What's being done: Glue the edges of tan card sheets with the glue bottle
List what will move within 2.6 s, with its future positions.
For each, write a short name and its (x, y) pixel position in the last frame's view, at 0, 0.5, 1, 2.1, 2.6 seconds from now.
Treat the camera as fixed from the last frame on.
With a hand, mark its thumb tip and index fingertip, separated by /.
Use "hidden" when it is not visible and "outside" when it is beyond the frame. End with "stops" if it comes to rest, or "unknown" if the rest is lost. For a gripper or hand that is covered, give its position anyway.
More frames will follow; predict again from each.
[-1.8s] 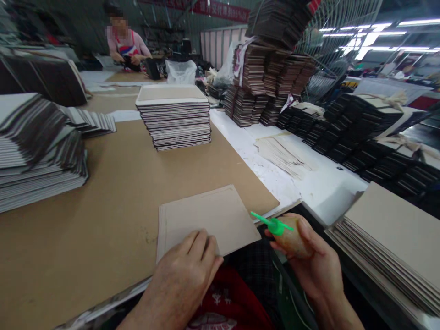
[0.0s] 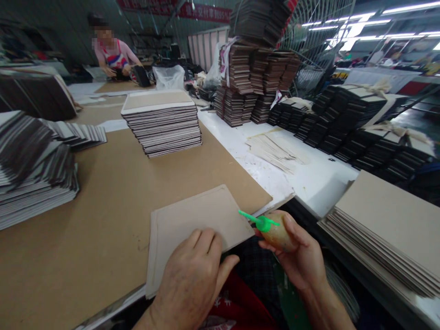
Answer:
left hand: (231, 254)/(222, 249) (240, 239)/(233, 244) (248, 239)/(235, 241) (249, 232)/(241, 233) (243, 230)/(236, 237)

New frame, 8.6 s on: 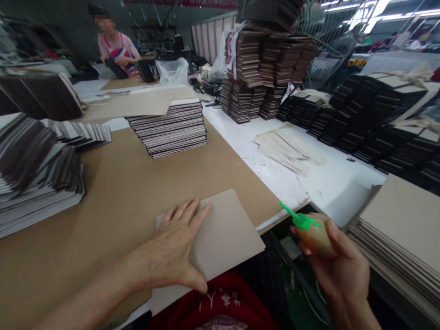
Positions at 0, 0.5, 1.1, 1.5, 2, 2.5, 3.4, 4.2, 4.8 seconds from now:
glue bottle with green nozzle: (314, 233) (295, 246) (289, 255) (292, 255) (295, 256) (299, 248) (275, 225) (243, 214) (271, 185)
tan card sheet: (208, 240) (207, 237) (203, 239) (204, 240) (207, 240) (204, 234) (177, 189) (188, 159) (146, 153)
left hand: (202, 287)/(207, 206) (201, 286)/(209, 204) (202, 277)/(209, 205) (202, 277)/(208, 205) (204, 284)/(207, 207) (212, 295)/(217, 230) (159, 215)/(183, 199) (181, 187)/(183, 193) (157, 179)/(152, 183)
right hand: (326, 223)/(310, 216) (303, 231)/(288, 227) (299, 240)/(286, 232) (301, 239)/(287, 231) (305, 237)/(291, 229) (308, 229)/(290, 220) (280, 202)/(249, 191) (248, 198)/(230, 176) (275, 169)/(266, 167)

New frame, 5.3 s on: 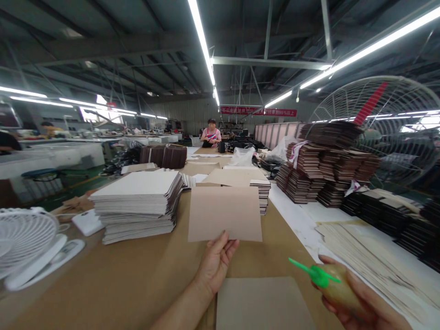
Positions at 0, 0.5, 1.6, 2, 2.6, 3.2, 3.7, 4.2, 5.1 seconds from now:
glue bottle with green nozzle: hidden hidden (234, 244) (232, 240) (237, 233) (236, 237) (233, 245) (248, 220) (252, 215)
tan card sheet: (225, 214) (234, 220) (234, 225) (234, 225) (236, 223) (235, 224) (235, 226) (240, 235) (242, 235)
left hand: (228, 234)/(227, 235) (233, 242)/(234, 242) (239, 245)/(242, 241) (237, 244)/(242, 240) (239, 245)/(241, 237) (240, 244)/(243, 243) (239, 245)/(243, 242) (242, 247)/(241, 239) (242, 248)/(243, 242)

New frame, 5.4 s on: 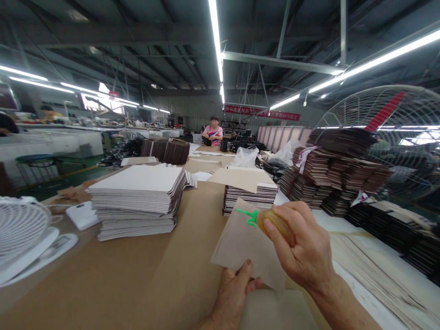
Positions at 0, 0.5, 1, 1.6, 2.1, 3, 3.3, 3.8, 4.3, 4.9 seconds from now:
glue bottle with green nozzle: (274, 225) (278, 220) (272, 236) (291, 221) (300, 225) (312, 230) (311, 228) (318, 232) (326, 239) (339, 247)
left hand: (252, 257)/(250, 251) (254, 258)/(254, 257) (254, 259)/(250, 250) (254, 259)/(252, 255) (256, 262)/(254, 259) (258, 264)/(256, 262) (257, 264)/(255, 262) (257, 264)/(253, 261) (257, 266)/(255, 265) (258, 268)/(256, 272)
right hand: (272, 221)/(273, 209) (275, 220)/(276, 208) (270, 233)/(268, 221) (288, 218)/(290, 208) (295, 220)/(296, 211) (310, 226)/(309, 218) (309, 224)/(308, 216) (314, 228)/(314, 221) (324, 233)/(322, 227) (337, 241)/(334, 235)

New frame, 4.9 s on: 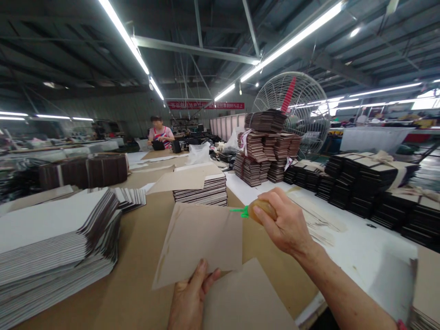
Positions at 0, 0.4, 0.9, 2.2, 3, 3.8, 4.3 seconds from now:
glue bottle with green nozzle: (261, 212) (261, 212) (265, 212) (271, 214) (270, 213) (267, 227) (265, 222)
left hand: (209, 260)/(210, 265) (209, 260)/(209, 261) (208, 261)/(208, 267) (207, 261)/(207, 264) (206, 260)/(207, 264) (202, 258)/(202, 260) (201, 258)/(201, 264)
right hand: (258, 207)/(258, 203) (258, 208)/(258, 203) (263, 207)/(263, 203) (269, 209)/(268, 205) (268, 210)/(268, 205) (262, 223)/(263, 218) (262, 222)/(263, 216)

